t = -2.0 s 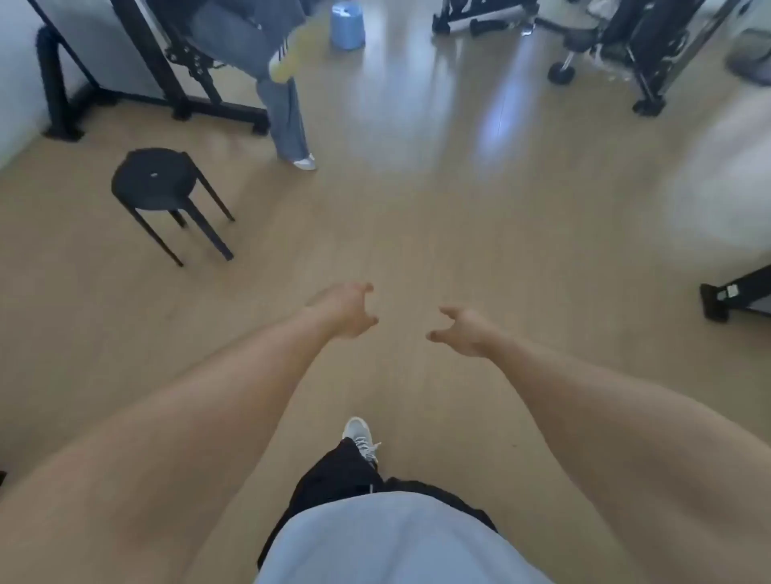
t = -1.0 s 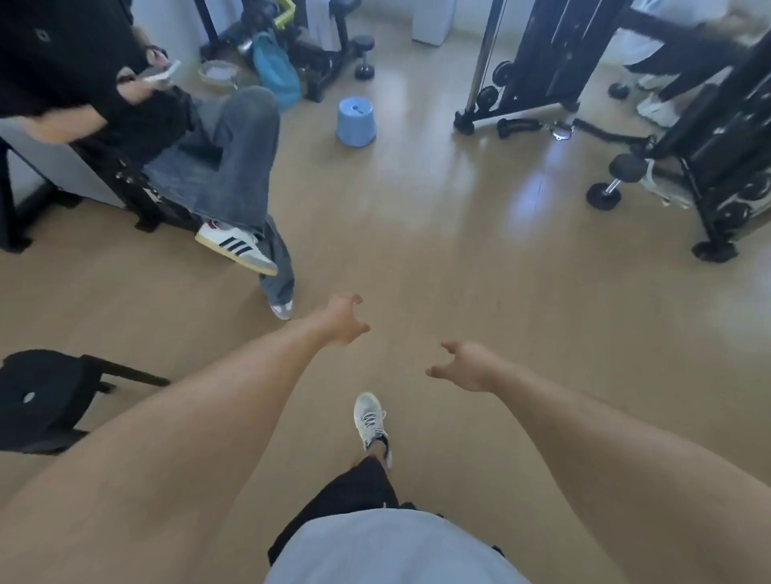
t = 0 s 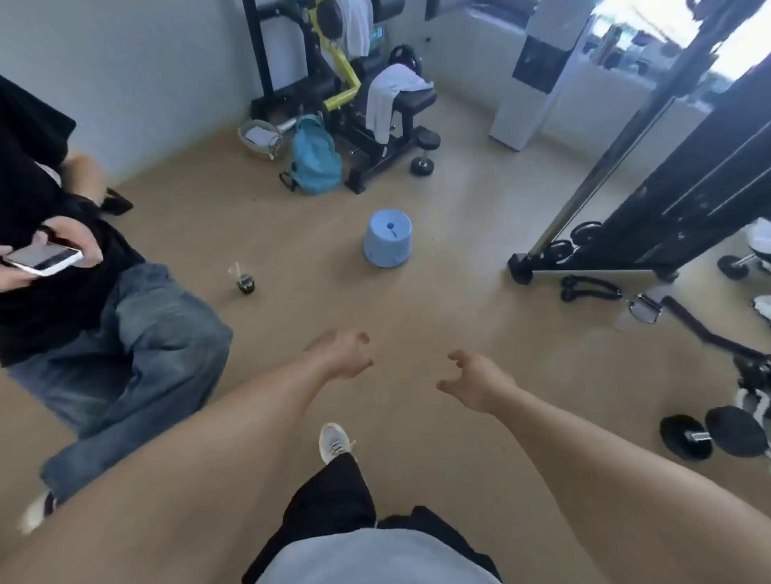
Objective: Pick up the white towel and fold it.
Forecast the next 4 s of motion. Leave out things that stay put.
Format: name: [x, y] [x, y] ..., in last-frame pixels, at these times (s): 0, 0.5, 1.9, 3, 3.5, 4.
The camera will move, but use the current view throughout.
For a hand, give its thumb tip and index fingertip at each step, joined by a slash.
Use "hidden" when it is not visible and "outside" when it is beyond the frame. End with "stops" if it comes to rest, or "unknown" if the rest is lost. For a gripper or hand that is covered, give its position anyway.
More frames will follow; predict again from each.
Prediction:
left hand: [373, 362]/[366, 341] [370, 215]/[363, 211] [367, 96]/[363, 101] [371, 108]/[368, 111] [361, 151]/[357, 152] [361, 131]/[359, 127]
right hand: [435, 380]/[450, 354] [414, 222]/[424, 213] [402, 94]/[406, 95] [375, 107]/[373, 107] [366, 144]/[358, 140] [360, 128]/[353, 120]

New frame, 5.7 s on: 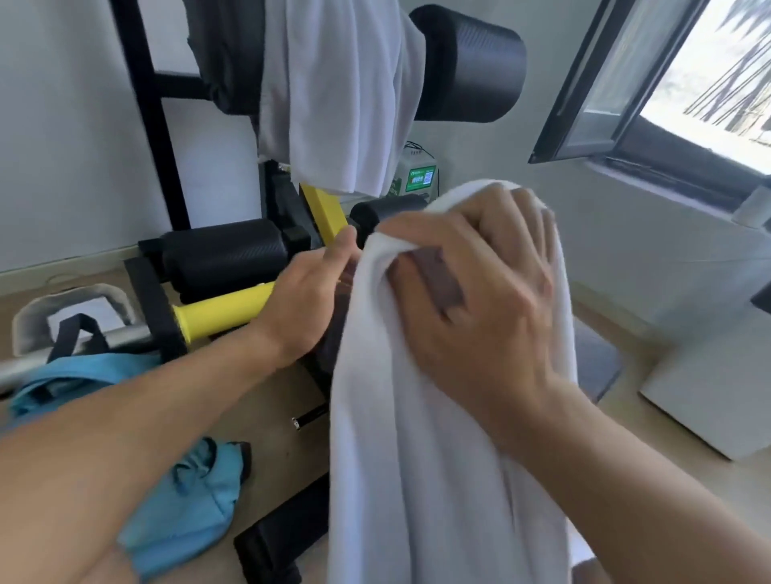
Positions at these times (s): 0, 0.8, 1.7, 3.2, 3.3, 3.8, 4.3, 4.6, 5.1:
white towel: [428, 415] [220, 380] [278, 332] [227, 383] [211, 373] [181, 393] [179, 375] [228, 383] [229, 394]
left hand: [351, 265]/[391, 295] [149, 272]/[123, 294] [154, 322]/[139, 349] [160, 261]/[187, 285] [144, 242]/[172, 278] [191, 279]/[218, 297] [21, 199]/[34, 268] [163, 279]/[161, 296] [230, 321]/[212, 307]
right hand: [421, 233]/[402, 222] [263, 321]/[258, 334] [324, 244]/[320, 225] [244, 300]/[264, 318] [240, 303]/[257, 305] [209, 357]/[212, 310] [253, 424]/[235, 418] [253, 350]/[243, 346] [236, 343]/[231, 317]

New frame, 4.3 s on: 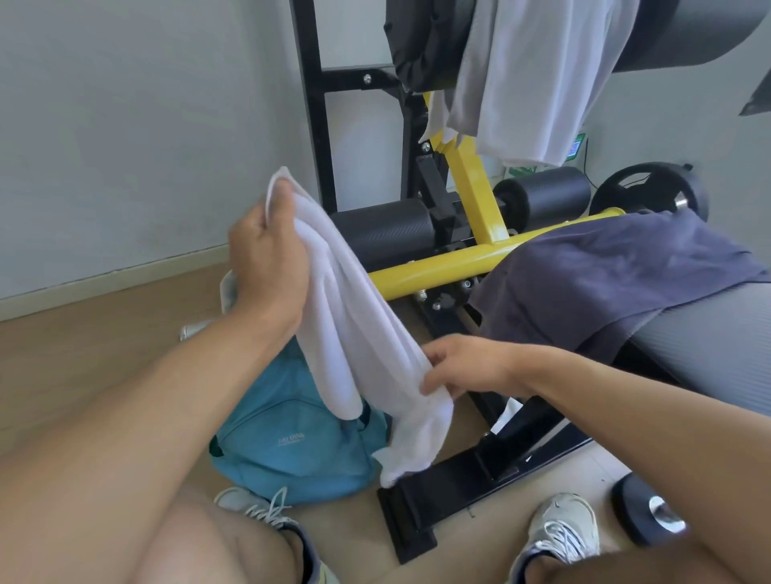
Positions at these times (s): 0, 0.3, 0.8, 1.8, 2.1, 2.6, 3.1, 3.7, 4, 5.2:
white towel: [361, 337] [396, 350] [400, 360] [399, 368] [414, 368] [423, 386] [430, 372] [438, 376] [437, 384] [420, 360]
left hand: [278, 181]/[282, 237] [361, 250]/[355, 266] [416, 292]/[400, 278] [406, 264]/[403, 277] [413, 297]/[418, 292] [409, 286]/[416, 286] [409, 282]/[420, 280] [417, 286]/[434, 290] [426, 298]/[430, 297] [309, 251]/[318, 261]
right hand: [424, 391]/[405, 382] [427, 322]/[417, 317] [420, 312]/[418, 288] [430, 311]/[419, 306] [421, 310]/[440, 304] [423, 296]/[420, 308] [419, 286]/[432, 290] [416, 295]/[445, 294] [414, 298]/[440, 301] [461, 295]/[475, 306]

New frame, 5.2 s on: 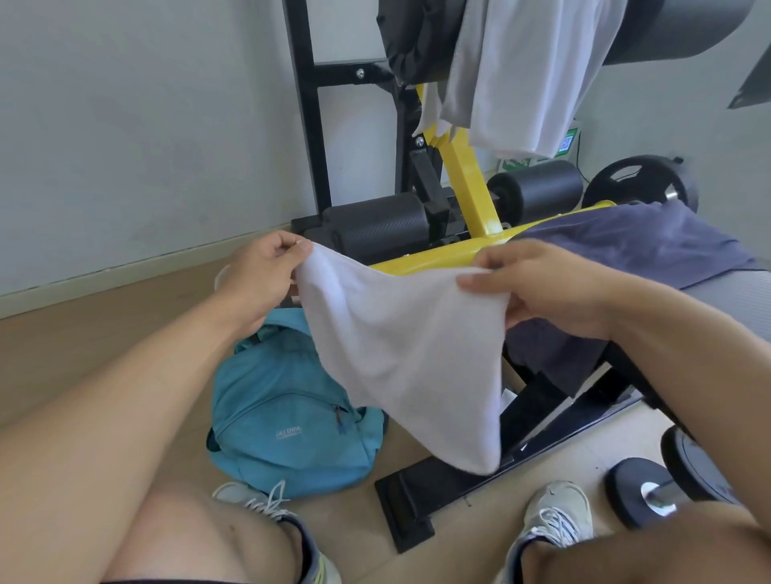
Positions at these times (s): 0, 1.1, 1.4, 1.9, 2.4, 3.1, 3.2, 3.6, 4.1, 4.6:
white towel: [416, 349] [401, 368] [408, 353] [416, 362] [425, 364] [361, 357] [368, 355] [395, 362] [389, 340] [390, 334]
left hand: [304, 243]/[313, 253] [402, 268]/[404, 266] [418, 271]/[412, 267] [391, 275]/[384, 272] [396, 290]/[389, 296] [389, 313]/[392, 280] [391, 312]/[400, 278] [370, 290]/[390, 262] [329, 274]/[333, 258] [342, 286]/[366, 277]
right hand: [456, 284]/[470, 295] [401, 288]/[417, 291] [406, 277]/[428, 284] [439, 301]/[457, 284] [422, 331]/[446, 325] [423, 357]/[422, 300] [415, 363]/[411, 295] [412, 377]/[414, 344] [442, 361]/[444, 339] [434, 320]/[418, 304]

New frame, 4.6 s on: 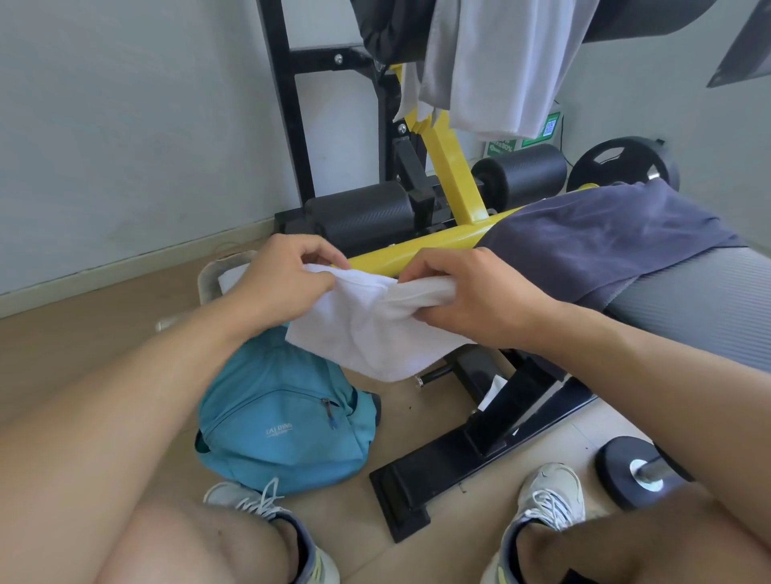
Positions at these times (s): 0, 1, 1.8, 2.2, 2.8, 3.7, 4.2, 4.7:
white towel: [376, 325] [370, 363] [372, 341] [358, 328] [352, 338] [382, 338] [381, 347] [376, 344]
left hand: [324, 278]/[349, 268] [404, 288]/[402, 307] [403, 286]/[395, 274] [388, 258]/[387, 269] [378, 272]/[375, 276] [404, 276]/[406, 283] [398, 280]/[403, 284] [394, 256]/[395, 292]
right hand: [420, 309]/[402, 293] [411, 282]/[427, 271] [400, 268]/[423, 265] [409, 282]/[428, 277] [412, 288]/[421, 288] [424, 268]/[430, 262] [413, 289]/[408, 261] [415, 277]/[427, 271]

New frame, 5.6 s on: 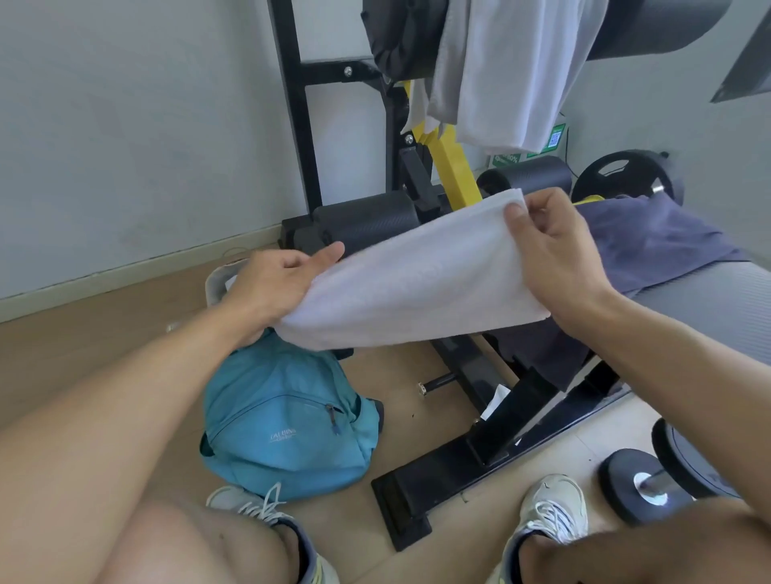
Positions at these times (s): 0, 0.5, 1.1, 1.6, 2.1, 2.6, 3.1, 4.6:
white towel: [422, 283] [424, 295] [430, 283] [410, 347] [409, 354] [397, 364] [418, 362] [422, 338]
left hand: [349, 236]/[331, 285] [350, 276]/[355, 307] [329, 248]/[345, 250] [387, 285]/[386, 292] [397, 293]/[396, 307] [386, 291]/[394, 305] [403, 350]/[409, 318] [388, 321]/[411, 300]
right hand: [514, 200]/[511, 212] [532, 196]/[525, 221] [515, 222]/[512, 230] [427, 275]/[441, 278] [410, 276]/[415, 297] [386, 361]/[392, 299] [428, 326]/[408, 296] [436, 325]/[420, 300]

